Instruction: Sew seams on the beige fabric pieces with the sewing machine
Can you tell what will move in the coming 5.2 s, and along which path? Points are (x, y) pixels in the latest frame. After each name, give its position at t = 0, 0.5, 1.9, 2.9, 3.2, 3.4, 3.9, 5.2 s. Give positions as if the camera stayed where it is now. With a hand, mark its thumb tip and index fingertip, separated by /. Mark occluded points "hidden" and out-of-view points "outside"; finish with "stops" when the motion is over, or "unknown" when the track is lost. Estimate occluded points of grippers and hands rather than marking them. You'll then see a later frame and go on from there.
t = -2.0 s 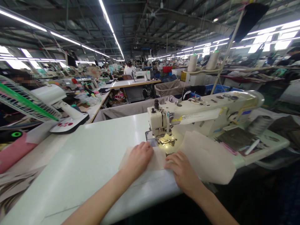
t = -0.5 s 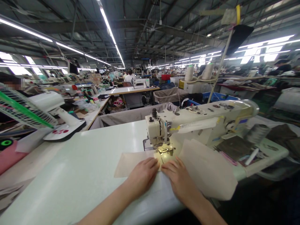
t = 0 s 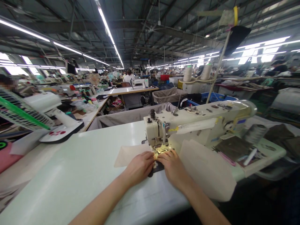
beige fabric piece: (136, 155) (135, 152) (152, 191) (145, 148) (152, 198) (155, 194) (157, 192) (155, 165)
left hand: (154, 162)/(157, 163) (153, 157)/(156, 155) (155, 171)/(156, 164) (146, 157)/(150, 154) (155, 166)/(157, 163) (154, 165)/(157, 163) (155, 167)/(157, 162) (154, 176)/(159, 168)
right hand: (163, 161)/(153, 160) (166, 165)/(156, 162) (164, 174)/(154, 171) (162, 171)/(155, 168) (159, 174)/(155, 169) (161, 171)/(156, 167) (161, 169)/(155, 167) (165, 167)/(159, 167)

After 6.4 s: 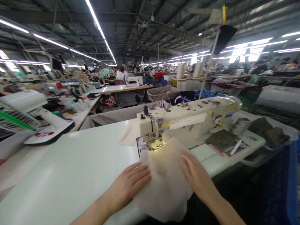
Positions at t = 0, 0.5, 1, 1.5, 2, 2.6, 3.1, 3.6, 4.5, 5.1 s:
beige fabric piece: (163, 182) (141, 180) (140, 174) (141, 171) (140, 172) (141, 171) (136, 173) (137, 176) (142, 159) (144, 151)
beige fabric piece: (178, 148) (193, 157) stops
left hand: (142, 184)/(155, 177) (114, 197)/(128, 186) (123, 182)/(123, 189) (123, 172)/(122, 178) (121, 176)/(119, 182) (124, 173)/(120, 181) (120, 169)/(117, 178) (117, 174)/(115, 181) (140, 155)/(138, 149) (147, 146)/(148, 141)
right hand: (182, 163)/(178, 157) (161, 224)/(154, 174) (164, 185)/(156, 176) (159, 167)/(162, 168) (158, 168)/(153, 166) (159, 167)/(154, 165) (158, 166)/(155, 168) (158, 167)/(157, 165) (156, 168)/(154, 165) (154, 168)/(152, 163)

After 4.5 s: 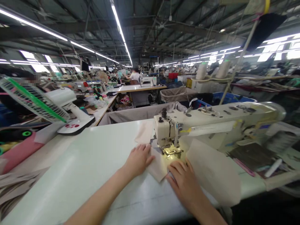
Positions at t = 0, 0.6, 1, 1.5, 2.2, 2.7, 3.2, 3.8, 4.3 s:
beige fabric piece: (155, 162) (157, 154) (157, 154) (157, 149) (156, 141) (156, 141) (147, 169) (145, 163) (143, 152)
left hand: (152, 157)/(151, 150) (160, 149)/(161, 143) (160, 148)/(163, 142) (164, 167)/(165, 170) (161, 159)/(165, 158) (160, 159)/(165, 156) (165, 180)/(168, 176) (162, 172)/(165, 170) (159, 156)/(162, 154)
right hand: (169, 174)/(166, 171) (166, 174)/(164, 167) (166, 173)/(164, 168) (166, 172)/(163, 166) (165, 166)/(162, 159) (166, 168)/(163, 160) (170, 172)/(165, 170) (168, 168)/(163, 166) (166, 162)/(162, 160)

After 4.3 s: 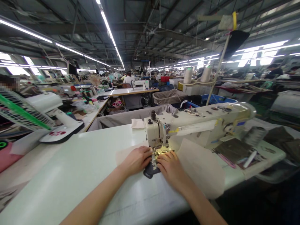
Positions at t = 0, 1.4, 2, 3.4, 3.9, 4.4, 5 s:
beige fabric piece: (136, 156) (143, 173) (137, 168) (136, 153) (136, 155) (134, 161) (159, 197)
left hand: (152, 159)/(154, 157) (137, 166)/(139, 168) (155, 168)/(158, 165) (154, 160)/(156, 162) (152, 160)/(156, 155) (151, 158)/(155, 155) (155, 167)/(159, 165)
right hand: (158, 164)/(155, 162) (171, 183)/(161, 183) (167, 173)/(157, 177) (162, 161)/(153, 161) (164, 168)/(154, 164) (163, 168)/(155, 164) (160, 174)/(156, 171)

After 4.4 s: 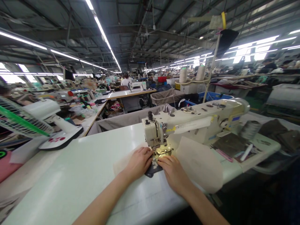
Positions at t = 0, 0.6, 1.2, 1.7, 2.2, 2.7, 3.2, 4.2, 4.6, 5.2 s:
beige fabric piece: (134, 161) (160, 194) (160, 192) (157, 176) (156, 171) (141, 146) (132, 129) stops
beige fabric piece: (200, 163) (200, 163) (200, 163) (200, 163) (200, 163) (200, 162) (195, 167) (147, 182) (148, 181) (149, 180)
left hand: (151, 158)/(154, 154) (156, 166)/(159, 164) (155, 167)/(159, 164) (154, 170)/(157, 169) (153, 168)/(157, 163) (143, 164)/(146, 157) (171, 190)/(176, 166) (131, 189)/(130, 194) (128, 199)/(127, 205) (133, 182)/(130, 189)
right hand: (164, 167)/(155, 163) (160, 173)/(157, 170) (160, 173)/(157, 170) (159, 169)/(157, 168) (159, 167)/(156, 165) (185, 172)/(187, 175) (182, 172)/(184, 179) (175, 175)/(169, 175) (166, 182)/(166, 173) (170, 176)/(171, 172)

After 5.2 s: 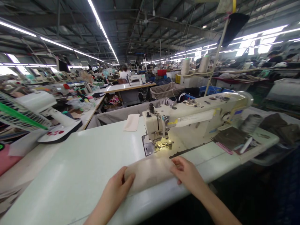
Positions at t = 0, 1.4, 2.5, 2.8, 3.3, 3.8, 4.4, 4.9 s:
beige fabric piece: (150, 171) (145, 167) (146, 171) (146, 171) (148, 171) (148, 154) (149, 147) (148, 145)
left hand: (134, 174)/(131, 180) (129, 170)/(126, 178) (127, 171)/(124, 178) (127, 171)/(126, 177) (130, 173)/(134, 173) (151, 148)/(149, 140) (153, 143)/(155, 137) (152, 142)/(154, 137)
right hand: (170, 167)/(171, 163) (164, 160)/(159, 160) (165, 163)/(163, 163) (165, 163)/(163, 162) (165, 162)/(162, 162) (160, 167)/(157, 162) (159, 162)/(156, 157) (158, 161)/(155, 158)

